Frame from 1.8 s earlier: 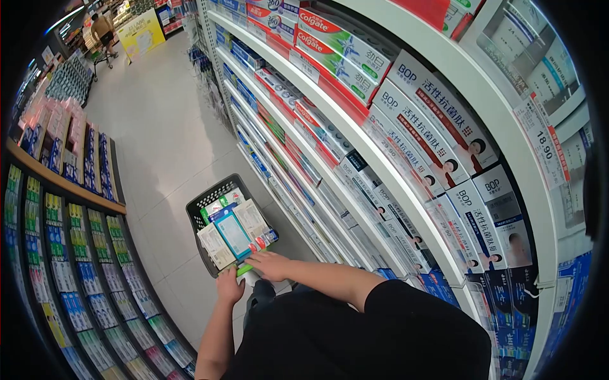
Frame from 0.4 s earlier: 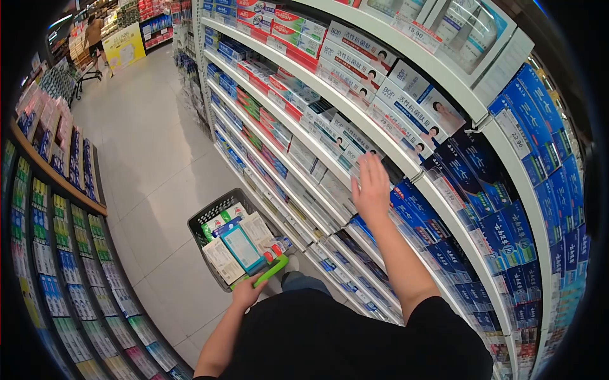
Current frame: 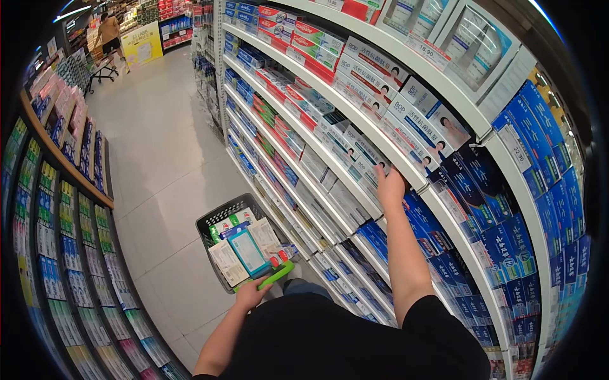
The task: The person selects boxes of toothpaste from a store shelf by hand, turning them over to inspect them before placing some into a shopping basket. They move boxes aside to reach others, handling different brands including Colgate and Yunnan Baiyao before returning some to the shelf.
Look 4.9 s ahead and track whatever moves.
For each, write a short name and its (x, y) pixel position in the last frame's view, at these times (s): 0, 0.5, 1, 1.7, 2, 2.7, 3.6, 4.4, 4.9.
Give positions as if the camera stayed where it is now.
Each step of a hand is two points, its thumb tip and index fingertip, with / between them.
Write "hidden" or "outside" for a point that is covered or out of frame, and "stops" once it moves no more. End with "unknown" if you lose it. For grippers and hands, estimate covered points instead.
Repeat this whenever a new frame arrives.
black shopping basket with green handle: (243, 243) (242, 245) (240, 246) (241, 241) (248, 241) (262, 258) (289, 290) (310, 333) (323, 346)
white and teal BOP toothpaste box: (368, 154) (311, 212) (265, 262) (264, 261) (330, 353) stops
left hand: (272, 287)/(266, 278) (271, 288)/(260, 284) (270, 287)/(261, 288) (268, 287)/(260, 287) (271, 286)/(261, 287) (275, 295)/(265, 301) (296, 331)/(286, 330) (322, 363)/(314, 360) (332, 378)/(327, 375)
right hand: (377, 167)/(387, 168) (326, 227)/(333, 212) (267, 264)/(267, 255) (261, 263)/(267, 263) (277, 275)/(281, 272) (290, 298)/(286, 288) (319, 326)/(308, 311) (344, 352)/(335, 343) (468, 336)/(482, 328)

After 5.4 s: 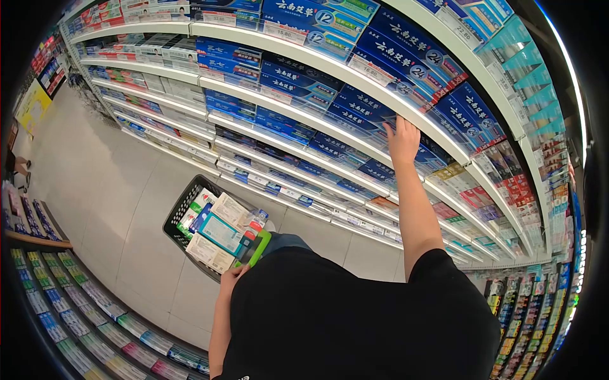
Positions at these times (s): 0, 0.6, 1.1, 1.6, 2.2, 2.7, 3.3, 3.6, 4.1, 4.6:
black shopping basket with green handle: (215, 228) (204, 224) (204, 224) (204, 224) (203, 237) (203, 239) (205, 237) (205, 232) (220, 230) (255, 239)
blue Yunnan toothpaste box: (371, 109) (268, 202) (251, 253) (236, 253) (231, 225) (236, 244) (237, 245) (250, 248) stops
left hand: (248, 267)/(247, 269) (223, 248)/(196, 220) (190, 253)/(206, 252) (186, 258)/(198, 258) (245, 259)/(242, 259) (254, 266)/(253, 269) (252, 266)/(253, 270) (254, 268)/(251, 266) (257, 267)/(251, 266) (287, 276)/(271, 270)
right hand: (387, 126)/(399, 111) (309, 213)/(305, 193) (281, 222)/(263, 237) (271, 250)/(239, 211) (242, 232)/(225, 215) (241, 248)/(227, 241) (238, 255)/(238, 246) (261, 255)/(262, 248) (267, 255)/(262, 248) (292, 259)/(281, 251)

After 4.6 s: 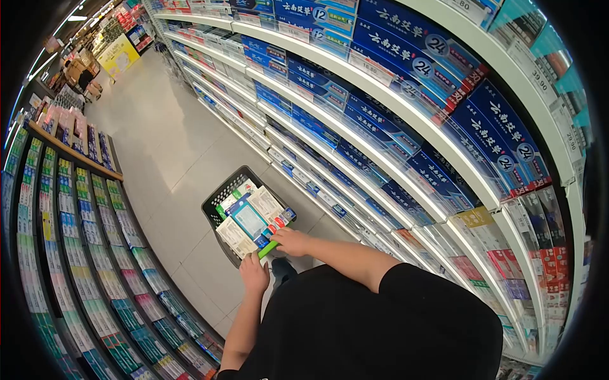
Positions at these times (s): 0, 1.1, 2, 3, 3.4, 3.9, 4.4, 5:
black shopping basket with green handle: (247, 217) (290, 270) (344, 306) (353, 340) (355, 339) (357, 340) (386, 379) (386, 379)
white and gold SP-3 toothpaste box: (487, 237) (487, 237) (487, 237) (489, 225) (484, 216) (482, 260) (418, 366) outside
left hand: (267, 264)/(255, 251) (316, 309)/(303, 294) (353, 330)/(340, 336) (379, 344)/(370, 347) (382, 342)/(373, 346) (383, 342)/(373, 346) (384, 374)/(410, 356) outside/(424, 375)
right hand: (279, 250)/(272, 240) (328, 286)/(320, 276) (409, 308)/(413, 290) (493, 250)/(503, 234) (491, 236)/(499, 226) (492, 267)/(504, 266) (437, 364)/(441, 359) outside/(462, 378)

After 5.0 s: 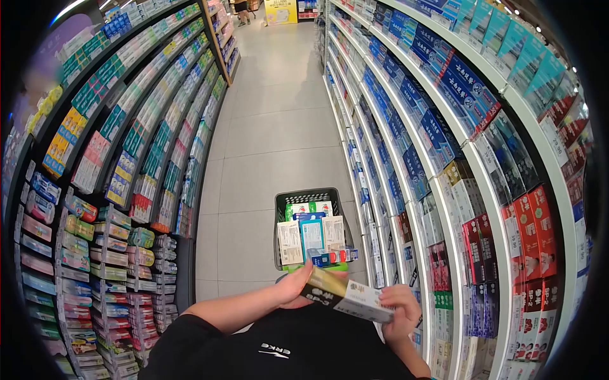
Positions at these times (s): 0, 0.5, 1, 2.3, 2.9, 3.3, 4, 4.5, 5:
white and gold SP-3 toothpaste box: (347, 296) (349, 280) (372, 277) (304, 257) stops
red and black toothpaste box: (484, 239) (484, 239) (484, 239) (484, 239) (484, 239) (484, 239) (484, 246) (364, 251) (348, 253)
left hand: (309, 257)/(344, 273) (307, 245)/(338, 256) (324, 271)/(311, 274) (324, 278)/(311, 277) (324, 277)/(308, 275) (323, 276)/(308, 273) (326, 277)/(309, 275) (356, 252)/(369, 255) (342, 250)/(350, 249)
right hand: (401, 310)/(385, 304) (368, 307)/(382, 274) (380, 295)/(392, 276) (311, 264)/(300, 255) (355, 266)/(358, 252) (465, 281)/(479, 269) (485, 276)/(496, 264) (385, 286)/(394, 268) (352, 274)/(352, 259)

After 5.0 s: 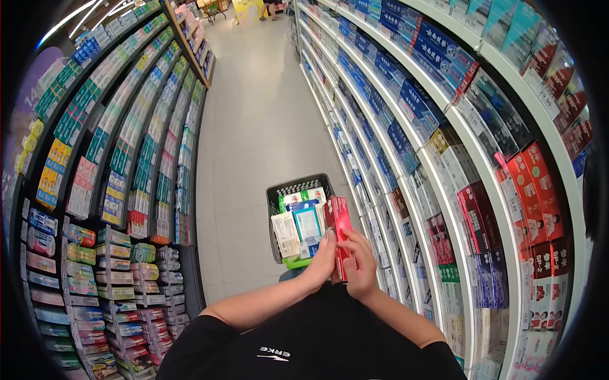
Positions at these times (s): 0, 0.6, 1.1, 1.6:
red and black toothpaste box: (339, 237) (276, 235) (291, 251) (287, 246)
left hand: (332, 234)/(341, 233) (279, 229)/(281, 232) (287, 241)/(293, 243) (295, 238)/(285, 239)
right hand: (343, 259)/(342, 243) (384, 260)/(385, 257) (402, 278)/(406, 273) (406, 279)/(415, 274)

